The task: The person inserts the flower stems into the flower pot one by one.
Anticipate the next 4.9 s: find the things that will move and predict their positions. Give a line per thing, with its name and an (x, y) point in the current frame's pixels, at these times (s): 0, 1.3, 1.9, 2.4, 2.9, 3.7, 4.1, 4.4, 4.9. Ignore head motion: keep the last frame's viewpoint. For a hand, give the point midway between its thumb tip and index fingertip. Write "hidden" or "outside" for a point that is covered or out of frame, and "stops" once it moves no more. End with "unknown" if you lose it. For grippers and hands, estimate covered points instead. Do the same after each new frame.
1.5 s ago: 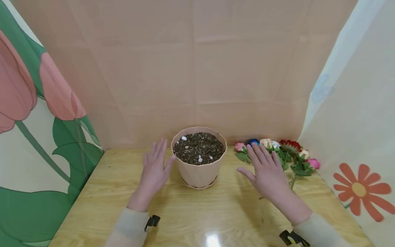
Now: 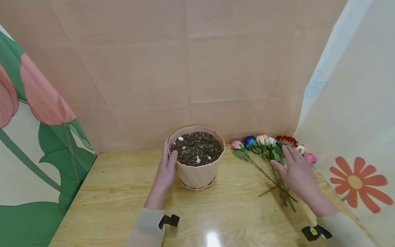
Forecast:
red sunflower with stem: (285, 143) (285, 143) (284, 152) (284, 152) (284, 149) (288, 135) (292, 123) (293, 112) (281, 100)
right hand: (286, 153) (290, 169) (287, 172) (288, 172) (293, 170) (292, 163) (291, 153) (288, 145) (278, 136)

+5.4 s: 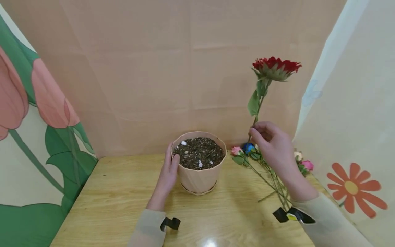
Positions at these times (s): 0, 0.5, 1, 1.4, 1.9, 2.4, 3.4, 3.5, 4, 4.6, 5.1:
red sunflower with stem: (264, 92) (238, 86) (216, 89) (201, 93) (193, 95) (187, 100) (187, 108) (187, 108) (186, 109) (184, 108) (181, 109)
right hand: (257, 130) (234, 123) (213, 123) (201, 124) (195, 123) (194, 128) (194, 137) stops

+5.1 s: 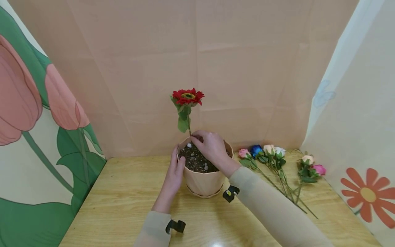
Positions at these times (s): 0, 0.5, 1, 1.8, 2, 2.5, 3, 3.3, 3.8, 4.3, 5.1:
right hand: (198, 137) (200, 136) (213, 132) (249, 139) (257, 142) (274, 150) (283, 160) (281, 167) (276, 173) (276, 177) (274, 180)

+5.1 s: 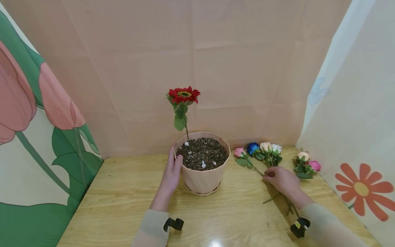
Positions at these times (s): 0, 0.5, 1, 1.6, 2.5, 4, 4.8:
light pink rose with stem: (252, 165) (250, 167) (249, 162) (253, 141) (254, 102) (208, 100) (206, 103)
right hand: (271, 177) (271, 178) (270, 174) (267, 158) (256, 127) (211, 120) (210, 125)

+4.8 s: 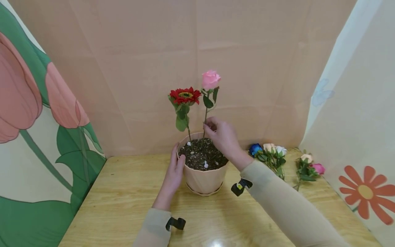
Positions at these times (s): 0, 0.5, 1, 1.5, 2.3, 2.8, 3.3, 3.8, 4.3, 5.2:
right hand: (211, 126) (211, 130) (210, 130) (209, 134) (208, 136) (209, 135) (210, 137) (208, 134) stops

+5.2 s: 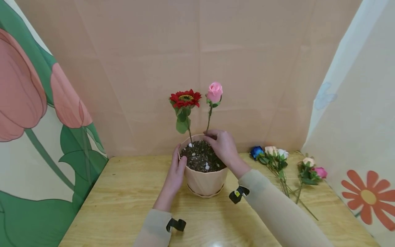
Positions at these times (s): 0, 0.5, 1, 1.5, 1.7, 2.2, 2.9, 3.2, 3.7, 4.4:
light pink rose with stem: (210, 110) (216, 109) (218, 105) (210, 107) (206, 108) (205, 109) (208, 112) stops
right hand: (210, 135) (213, 133) (215, 127) (212, 133) (210, 137) (208, 135) (208, 135) (218, 134) (252, 137) (287, 158)

